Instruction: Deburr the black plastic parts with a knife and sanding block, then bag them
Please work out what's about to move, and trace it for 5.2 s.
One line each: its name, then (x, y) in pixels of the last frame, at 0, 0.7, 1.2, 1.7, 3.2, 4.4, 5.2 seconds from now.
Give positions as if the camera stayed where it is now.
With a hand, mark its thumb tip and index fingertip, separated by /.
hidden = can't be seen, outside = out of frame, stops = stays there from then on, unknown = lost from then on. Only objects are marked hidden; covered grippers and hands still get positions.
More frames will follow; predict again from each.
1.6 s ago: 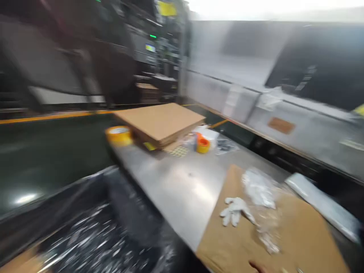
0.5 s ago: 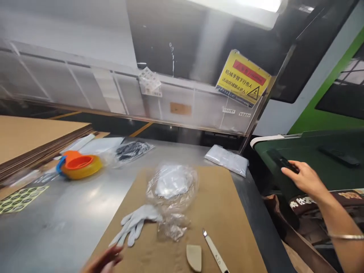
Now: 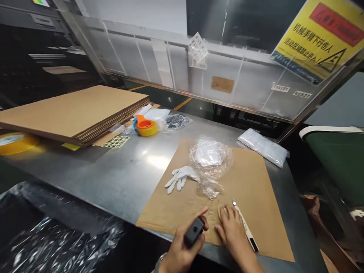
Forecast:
black plastic part: (194, 231) (188, 241) (183, 249) outside (179, 244) (197, 239) (186, 229)
beige sanding block: (223, 212) (193, 261) (200, 269) (202, 242) (206, 243) (218, 209) (218, 209)
utility knife: (246, 228) (246, 228) (246, 228) (246, 228) (246, 228) (246, 228) (242, 215)
left hand: (205, 233)/(206, 210) (201, 262)/(213, 251) (183, 227)/(194, 202) (193, 231)/(205, 259) (177, 212)/(188, 210) (193, 221)/(202, 219) (179, 213)/(193, 217)
right hand: (220, 220)/(220, 206) outside/(191, 247) outside/(200, 254) (206, 261)/(191, 244) (212, 253)/(202, 241) (205, 233)/(199, 223) (240, 215)/(240, 216)

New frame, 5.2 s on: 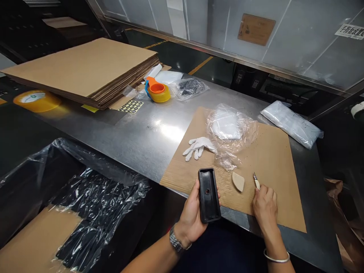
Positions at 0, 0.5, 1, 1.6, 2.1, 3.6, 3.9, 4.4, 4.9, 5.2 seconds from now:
black plastic part: (209, 195) (195, 190) (190, 190) (190, 190) (189, 190) (177, 194) (177, 194) (178, 195) (185, 192) (187, 194)
utility knife: (260, 190) (225, 241) (213, 236) (213, 236) (213, 237) (209, 234) (208, 236) (209, 236) (226, 220) (227, 225)
left hand: (201, 180)/(216, 186) (184, 179)/(202, 180) (177, 181)/(196, 178) (177, 180)/(197, 178) (176, 182)/(196, 180) (159, 194)/(178, 179) (156, 196)/(173, 179) (158, 197)/(171, 180) (173, 184)/(188, 179) (175, 184)/(191, 179)
right hand: (258, 189)/(257, 190) (222, 225)/(220, 241) (206, 228)/(210, 248) (205, 227)/(209, 247) (204, 228)/(211, 249) (212, 230)/(205, 217) (213, 233)/(204, 219) (214, 234)/(204, 218) (225, 219)/(216, 207) (221, 224)/(217, 211)

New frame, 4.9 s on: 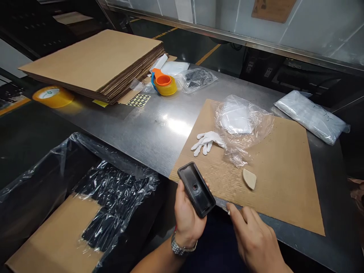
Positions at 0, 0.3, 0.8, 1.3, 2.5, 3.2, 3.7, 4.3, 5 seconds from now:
black plastic part: (196, 189) (198, 191) (198, 192) (200, 193) (204, 193) (215, 192) (229, 208) (231, 229) (231, 220)
utility knife: (242, 222) (243, 227) (243, 228) (244, 228) (243, 227) (276, 190) (285, 192) stops
left hand: (183, 180)/(199, 175) (186, 180)/(202, 176) (184, 182)/(202, 177) (186, 182)/(204, 178) (194, 180)/(207, 180) (209, 176)/(222, 181) (226, 188)/(240, 194) (228, 199)/(243, 219) (227, 198)/(236, 206)
right hand: (240, 220)/(229, 206) (235, 225)/(230, 210) (232, 227)/(229, 212) (233, 226)/(230, 213) (233, 220)/(237, 228) (270, 186)/(268, 182) (226, 223)/(227, 189) (235, 197)/(229, 194) (239, 195)/(245, 216)

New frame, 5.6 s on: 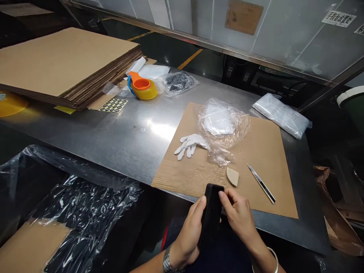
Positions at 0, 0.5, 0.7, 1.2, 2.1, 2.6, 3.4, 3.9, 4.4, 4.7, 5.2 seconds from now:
black plastic part: (212, 211) (205, 207) (203, 204) (211, 175) (207, 186) (207, 186) (207, 186) (207, 186) (210, 181) (204, 195) (202, 189)
small clear plastic bag: hidden hidden hidden hidden (222, 141) (220, 151) (222, 158) (213, 157) (188, 163) (185, 165) (197, 179)
left hand: (208, 196)/(215, 197) (200, 189)/(215, 197) (199, 186)/(215, 197) (213, 173)/(209, 163) (218, 141)/(217, 137) (216, 141)/(213, 137) (223, 167)/(219, 167) (207, 170)/(213, 160) (187, 168)/(190, 169) (193, 172)/(197, 174) (202, 189)/(208, 186)
right hand: (220, 194)/(221, 204) (215, 233)/(215, 193) (219, 217)/(215, 192) (228, 138)/(226, 137) (225, 131)/(223, 137) (235, 147)/(226, 151) (221, 159)/(225, 166) (210, 169)/(211, 175) (215, 183)/(215, 187) (211, 193)/(211, 201) (209, 189)/(208, 185)

